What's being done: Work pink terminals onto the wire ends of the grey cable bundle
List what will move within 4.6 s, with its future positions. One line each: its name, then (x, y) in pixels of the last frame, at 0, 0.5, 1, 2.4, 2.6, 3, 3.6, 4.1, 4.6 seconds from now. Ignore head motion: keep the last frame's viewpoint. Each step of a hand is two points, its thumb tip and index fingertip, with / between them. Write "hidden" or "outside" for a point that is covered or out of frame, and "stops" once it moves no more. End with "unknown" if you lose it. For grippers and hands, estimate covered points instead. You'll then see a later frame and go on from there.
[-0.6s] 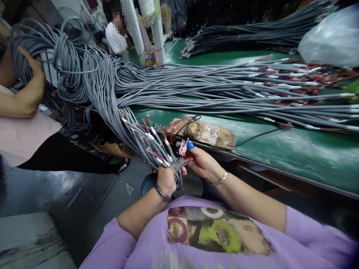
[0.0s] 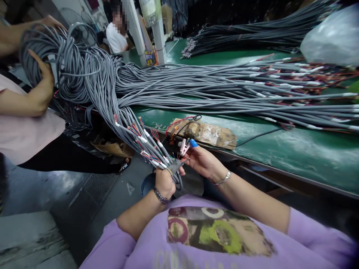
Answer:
left hand: (179, 160)/(179, 166) (182, 158)/(181, 163) (180, 160)/(180, 169) (178, 161)/(178, 170) (178, 161)/(177, 168) (176, 159)/(175, 164) (176, 159)/(176, 165) (176, 160)/(176, 167) (179, 166)/(179, 174)
right hand: (190, 140)/(183, 147) (190, 137)/(177, 149) (195, 138)/(183, 149) (190, 148)/(184, 154) (191, 146)/(185, 152) (192, 139)/(183, 147) (190, 138)/(184, 144) (191, 137)/(184, 144) (182, 159)/(183, 162)

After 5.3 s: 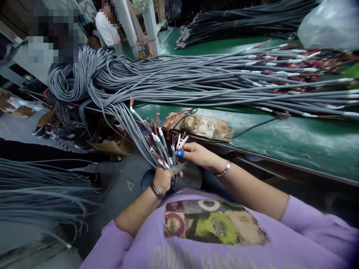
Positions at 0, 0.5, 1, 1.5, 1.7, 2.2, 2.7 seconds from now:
left hand: (182, 165)/(181, 170) (182, 163)/(180, 171) (180, 162)/(180, 168) (176, 159)/(176, 163) (176, 158)/(176, 164) (179, 153)/(179, 156) (177, 156)/(177, 160)
right hand: (175, 155)/(177, 159) (178, 158)/(184, 161) (181, 155)/(180, 160) (179, 159)/(183, 160) (187, 148)/(187, 155) (187, 133)/(176, 143) (191, 131)/(179, 143)

